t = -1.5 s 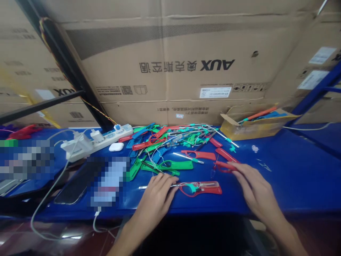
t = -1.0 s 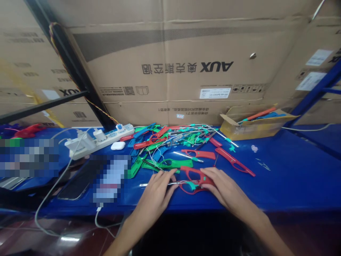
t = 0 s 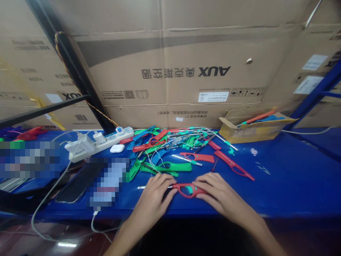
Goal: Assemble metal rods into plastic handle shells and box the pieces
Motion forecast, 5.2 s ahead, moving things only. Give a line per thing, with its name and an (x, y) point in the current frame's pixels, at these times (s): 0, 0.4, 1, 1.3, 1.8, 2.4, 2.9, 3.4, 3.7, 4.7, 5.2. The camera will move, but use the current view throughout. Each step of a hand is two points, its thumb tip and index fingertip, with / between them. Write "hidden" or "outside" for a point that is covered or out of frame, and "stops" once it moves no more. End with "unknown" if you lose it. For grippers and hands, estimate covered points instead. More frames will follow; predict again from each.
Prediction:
left hand: (175, 188)/(178, 185) (176, 187)/(179, 188) (174, 184)/(177, 184) (177, 188)/(181, 179) (178, 190)/(182, 185) (158, 187)/(162, 184) (172, 191)/(175, 191) (174, 189)/(178, 187) (185, 201)/(188, 185) (185, 202)/(185, 187) (184, 198)/(185, 183)
right hand: (199, 196)/(193, 187) (198, 196)/(191, 190) (202, 192)/(192, 183) (204, 193)/(197, 185) (204, 194)/(199, 188) (205, 193)/(199, 187) (206, 195)/(199, 189) (206, 193)/(200, 187) (205, 197)/(200, 192) (240, 165)/(236, 166) (268, 165)/(268, 170)

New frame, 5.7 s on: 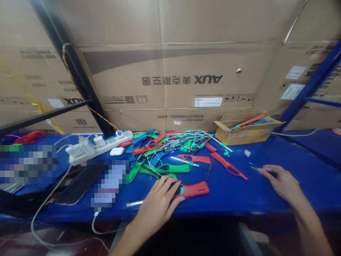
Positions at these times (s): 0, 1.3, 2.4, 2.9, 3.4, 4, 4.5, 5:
right hand: (259, 167)/(261, 171) (260, 170)/(263, 172) (261, 166)/(269, 175) unknown

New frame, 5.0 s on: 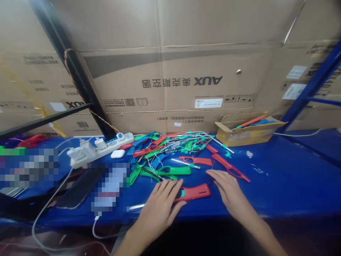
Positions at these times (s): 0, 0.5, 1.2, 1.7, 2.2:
small purple screwdriver: (212, 167) (209, 185) (222, 178) (220, 179) (218, 179)
left hand: (184, 202)/(184, 182) (197, 202)/(197, 185) (197, 203)/(202, 192) stops
right hand: (217, 181)/(205, 172) (212, 183)/(206, 179) (218, 182)/(228, 167) (216, 184)/(225, 171) (214, 185)/(221, 171)

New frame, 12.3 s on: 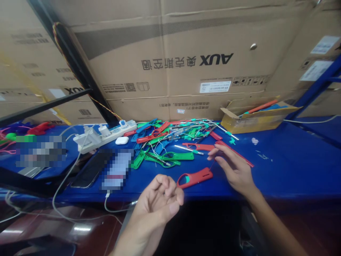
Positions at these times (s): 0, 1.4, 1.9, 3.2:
small purple screwdriver: (216, 154) (218, 156) (219, 160) (221, 162)
left hand: (182, 200)/(168, 189) (186, 180)/(188, 171) (187, 182)/(190, 172) (186, 183)/(190, 173)
right hand: (217, 158)/(213, 147) (218, 158)/(214, 148) (221, 161)/(216, 149) (221, 163)/(222, 151)

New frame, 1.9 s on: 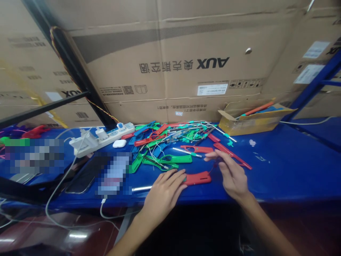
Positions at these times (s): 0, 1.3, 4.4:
right hand: (219, 164)/(213, 152) (219, 166)/(220, 154) (220, 166)/(213, 155)

